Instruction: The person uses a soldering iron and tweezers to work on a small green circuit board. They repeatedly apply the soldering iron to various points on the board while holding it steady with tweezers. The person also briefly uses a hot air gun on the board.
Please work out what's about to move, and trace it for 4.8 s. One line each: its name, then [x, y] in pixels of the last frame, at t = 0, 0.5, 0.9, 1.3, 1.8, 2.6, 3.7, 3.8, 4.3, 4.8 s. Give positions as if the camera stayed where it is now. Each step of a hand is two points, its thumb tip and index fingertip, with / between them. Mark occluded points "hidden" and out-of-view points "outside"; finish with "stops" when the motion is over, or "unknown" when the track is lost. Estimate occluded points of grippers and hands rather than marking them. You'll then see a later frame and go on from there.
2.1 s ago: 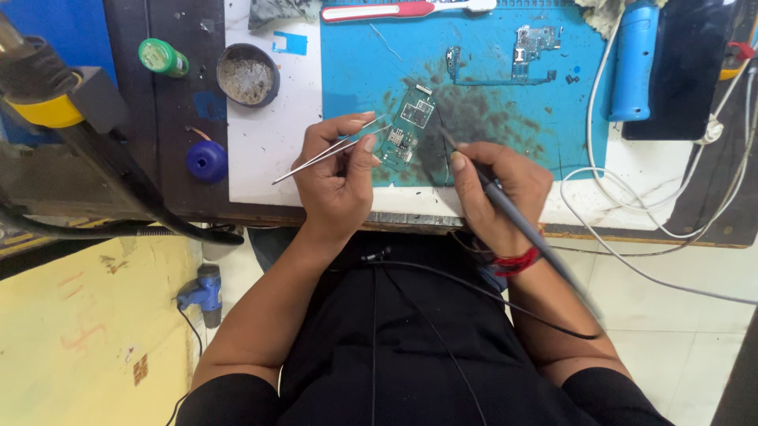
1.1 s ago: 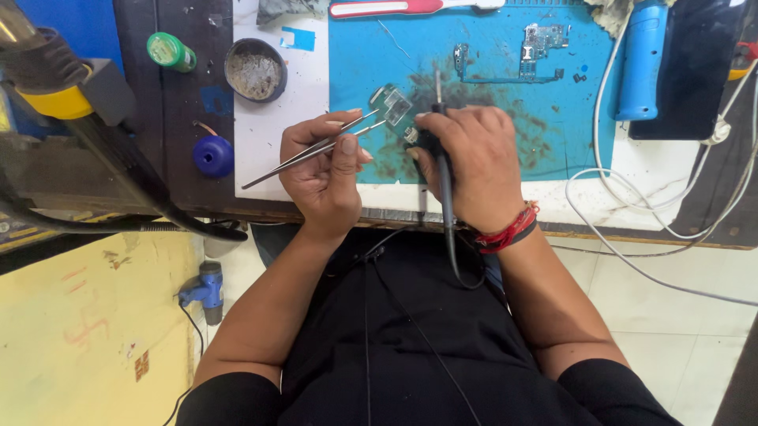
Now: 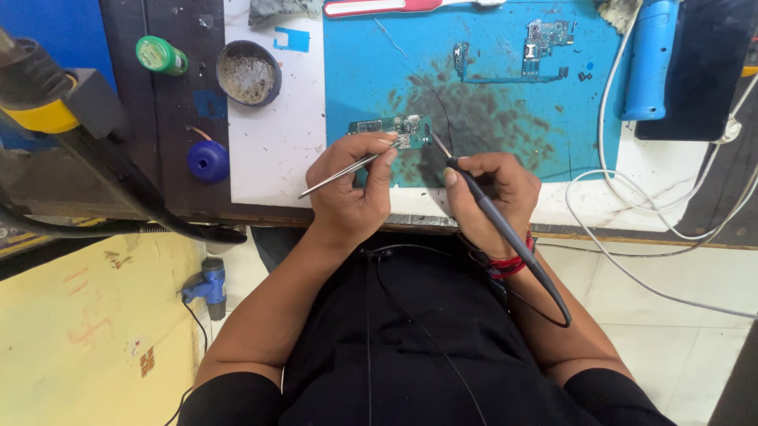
right hand: [451, 170]/[465, 162] [437, 177]/[447, 170] stops

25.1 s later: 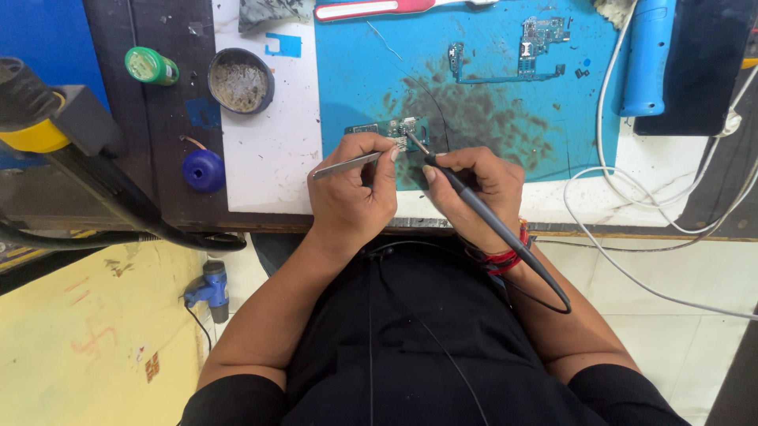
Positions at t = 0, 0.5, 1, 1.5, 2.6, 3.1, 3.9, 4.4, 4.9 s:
metal tweezers: [353, 162] [353, 162] [353, 162] [352, 162] [337, 164] [312, 163] [345, 158] stops
black and grey soldering iron: [474, 204] [474, 202] [472, 202] [473, 203] [470, 188] [430, 158] [495, 198] [487, 195] [485, 193]
left hand: [394, 149]/[386, 145] [393, 149]/[385, 145] [393, 149]/[385, 145] [393, 148]/[384, 144] [381, 146]/[371, 141] [352, 147]/[333, 139] [387, 142]/[378, 137] stops
right hand: [430, 169]/[441, 161] [430, 167]/[443, 158] [429, 168]/[441, 158] [429, 169]/[441, 160] [438, 160]/[445, 129] [399, 148]/[410, 105] [447, 163]/[456, 154] [435, 166]/[444, 156] [434, 165]/[443, 156]

